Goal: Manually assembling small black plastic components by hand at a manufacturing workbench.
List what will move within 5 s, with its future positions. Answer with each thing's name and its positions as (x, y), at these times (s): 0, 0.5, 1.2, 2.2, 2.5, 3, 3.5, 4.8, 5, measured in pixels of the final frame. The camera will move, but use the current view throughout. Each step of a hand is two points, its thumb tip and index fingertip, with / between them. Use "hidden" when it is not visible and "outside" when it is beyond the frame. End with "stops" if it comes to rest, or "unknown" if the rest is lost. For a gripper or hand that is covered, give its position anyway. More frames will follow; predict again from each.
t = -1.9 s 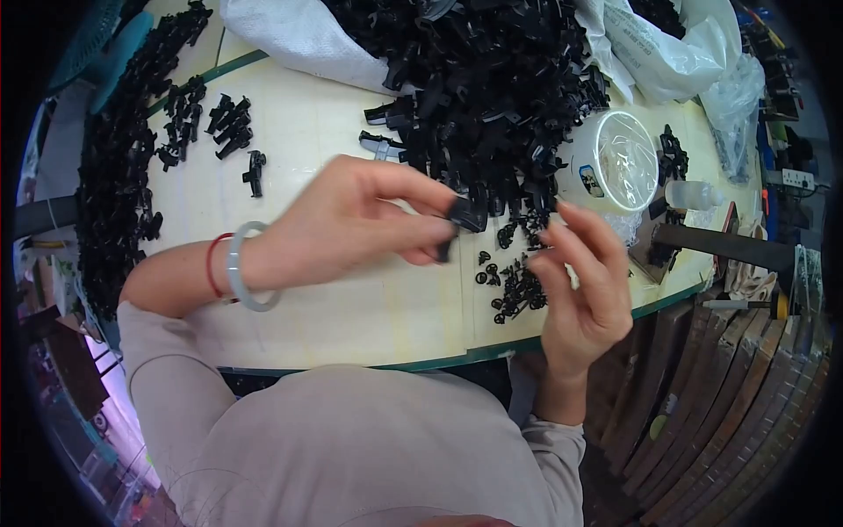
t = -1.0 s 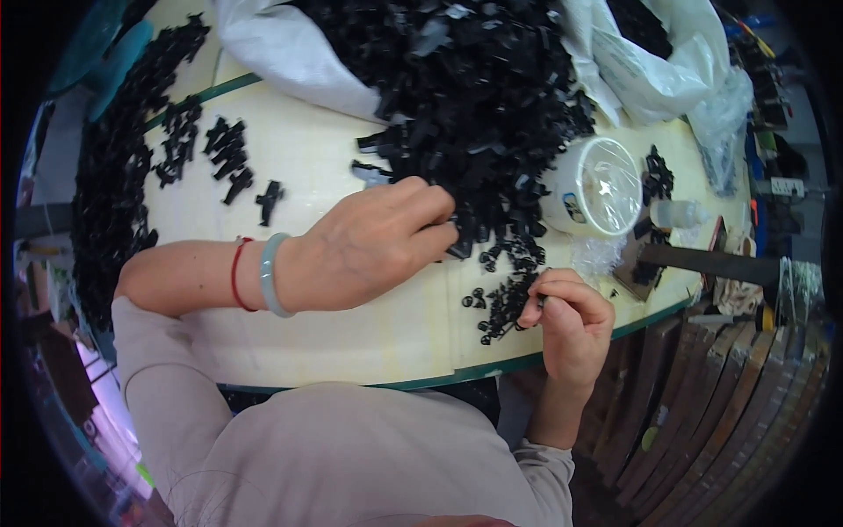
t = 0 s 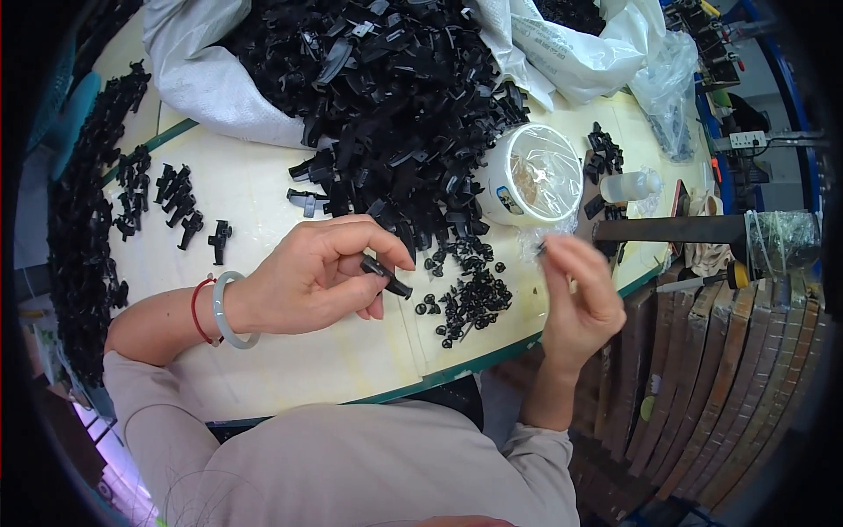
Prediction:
black plastic clip: (386, 277) (401, 287) (412, 285) (262, 259) (243, 248) stops
black plastic clip: hidden hidden hidden (357, 255) (357, 255) (361, 270) (381, 315) (324, 306) (336, 299)
small black plastic pin: (541, 248) (541, 177) (434, 267) (272, 248) hidden hidden hidden hidden hidden
small black plastic pin: hidden hidden hidden hidden (452, 306) (520, 288) (537, 284) (561, 291) (557, 289)
left hand: (378, 286)/(399, 274) (391, 290)/(413, 266) (402, 283)/(425, 268) (257, 263)/(263, 245) (261, 253)/(256, 226) (346, 280)/(358, 255) (368, 319)/(374, 304) (325, 303)/(343, 305) (334, 299)/(349, 295)
right hand: (541, 257)/(547, 242) (557, 189)/(555, 172) (442, 280)/(446, 273) (448, 320)/(439, 302) (458, 317)/(461, 308) (521, 301)/(520, 275) (535, 298)/(543, 272) (562, 308)/(566, 279) (559, 303)/(562, 278)

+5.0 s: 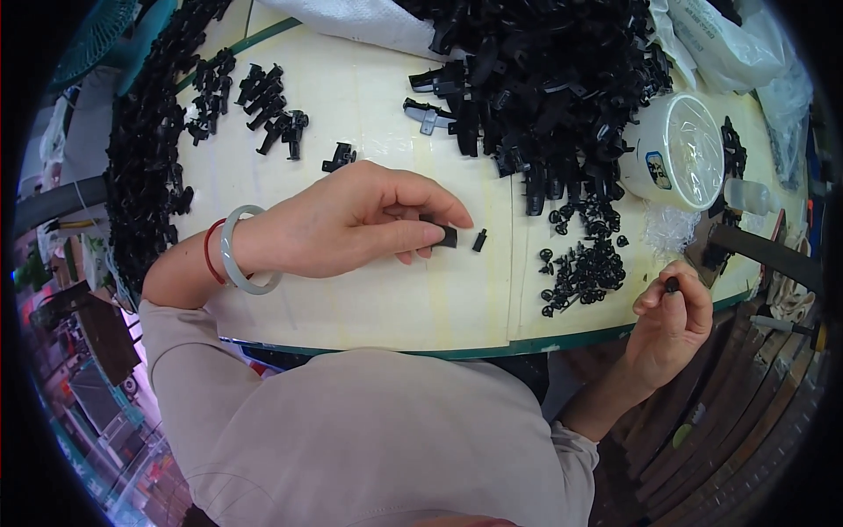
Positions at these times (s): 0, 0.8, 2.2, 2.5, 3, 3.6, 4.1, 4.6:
black plastic clip: (440, 235) (443, 242) (658, 269) (664, 299) (651, 295) (667, 291) (680, 287) (498, 244)
small black plastic peg: (479, 240) (473, 249) (692, 294) (695, 308) (675, 309) (683, 292) (687, 282) (687, 282)
small black plastic pin: (672, 285) (681, 261) hidden hidden hidden hidden hidden (645, 272)
left hand: (440, 235)/(456, 233) (461, 264)/(477, 238) (692, 275)/(678, 276) (701, 296)/(683, 296) (683, 297)/(670, 294) (690, 267)/(688, 257) (704, 299)/(687, 284) (505, 245)/(529, 232)
right hand: (670, 300)/(679, 273) (675, 276)/(691, 255) (593, 300)/(614, 299) (585, 303)/(603, 304) (573, 301)/(589, 304) (569, 304)/(589, 304) (573, 304)/(588, 305) (629, 283)/(651, 277)

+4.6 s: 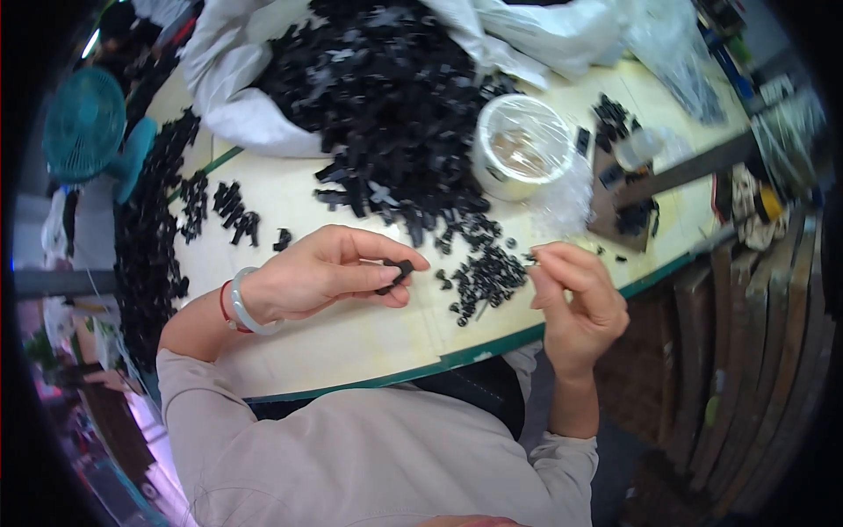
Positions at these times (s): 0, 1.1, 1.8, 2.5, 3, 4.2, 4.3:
black plastic clip: (395, 275) (397, 289) (389, 256) (381, 274) (265, 254) hidden hidden
small black plastic pin: (531, 258) (544, 175) (412, 245) (390, 268) hidden hidden hidden
left hand: (395, 272)/(423, 262) (390, 297)/(407, 280) (383, 266)/(398, 245) (368, 280)/(380, 260) (252, 255)/(254, 240) (329, 215)/(322, 197) (328, 214)/(320, 197)
right hand: (523, 275)/(535, 259) (551, 191)/(548, 170) (422, 254)/(416, 240) (404, 275)/(408, 247) (502, 255)/(509, 247) (559, 238)/(564, 217) (560, 230)/(565, 210)

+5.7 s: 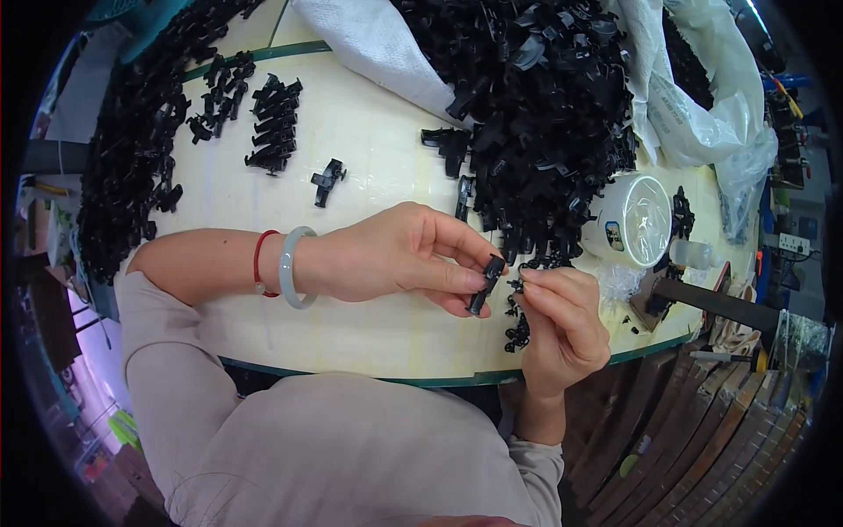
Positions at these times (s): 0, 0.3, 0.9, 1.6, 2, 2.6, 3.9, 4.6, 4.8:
black plastic clip: (485, 285) (485, 289) (458, 305) (284, 151) hidden hidden hidden hidden hidden
small black plastic pin: (626, 319) (626, 319) (626, 319) (626, 319) (623, 317) (601, 338) hidden (525, 311) (522, 312)
left hand: (478, 282)/(500, 272) (476, 286)/(497, 276) (432, 292)/(447, 279) (301, 160)/(313, 135) (454, 257)/(485, 247) (501, 353)/(527, 330) (508, 323)/(519, 323) (518, 311)/(516, 319) (519, 312)/(512, 318)
right hand: (512, 294)/(527, 284) (504, 293)/(513, 280) (473, 318)/(487, 300) (599, 334)/(614, 325) (628, 329)/(636, 321) (603, 337)/(611, 338) (508, 327)/(530, 305) (515, 324)/(542, 308) (515, 323)/(532, 313)

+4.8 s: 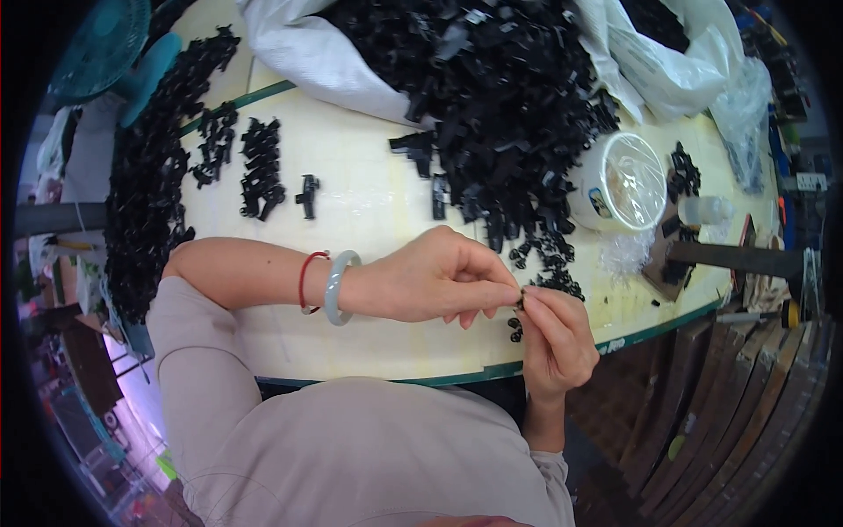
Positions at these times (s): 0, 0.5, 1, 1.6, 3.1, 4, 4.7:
black plastic clip: (415, 149) (430, 153) (425, 198) (477, 263) (413, 244) hidden (294, 186)
black plastic clip: hidden hidden hidden (405, 144) (405, 144) (407, 133) (408, 199)
small black plastic pin: (520, 299) (538, 292) (639, 187) (607, 235) (425, 237) hidden hidden
small black plastic pin: hidden hidden hidden hidden hidden (588, 275) (621, 234)
left hand: (512, 298)/(510, 306) (433, 196)/(426, 165) (413, 202)/(418, 182) (462, 263)/(484, 255) (399, 251)/(415, 227) (402, 144)/(399, 125) (394, 205)/(389, 193)
right hand: (515, 311)/(526, 298) (532, 303)/(547, 295) (646, 207)/(652, 190) (611, 251)/(620, 230) (540, 295)/(542, 271) (588, 286)/(592, 268) (627, 248)/(629, 226)

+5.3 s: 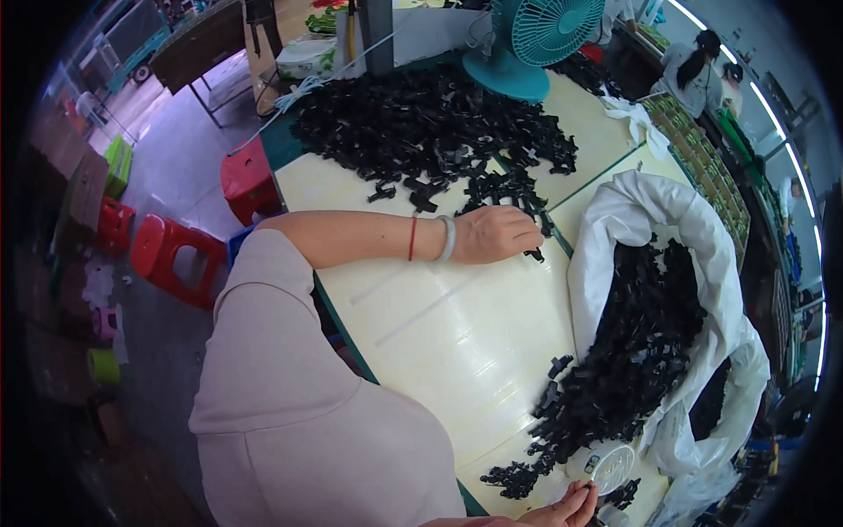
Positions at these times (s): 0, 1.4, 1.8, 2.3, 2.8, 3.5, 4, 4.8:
black plastic clip: (533, 253) (551, 443) (556, 437) (563, 437) (561, 439) (554, 304) stops
row of black plastic clips: (501, 194) (544, 239) stops
small black plastic pin: hidden (588, 483) (544, 457) (544, 446) (537, 444) hidden hidden hidden
small black plastic pin: hidden hidden hidden hidden hidden (529, 453) (555, 478) (554, 472)
left hand: (524, 251)/(535, 245) (522, 440)/(536, 442) (533, 434)/(540, 437) (531, 433)/(541, 438) (523, 433)/(538, 434) (540, 303)/(557, 294) (546, 366)/(566, 350) (553, 374)/(569, 357)
right hand: (582, 494)/(592, 486) (579, 485)/(596, 481) (536, 460)/(553, 459) (537, 451)/(552, 449) (525, 449)/(552, 446) (524, 463)/(533, 463) (551, 490)/(564, 472) (554, 481)/(563, 468)

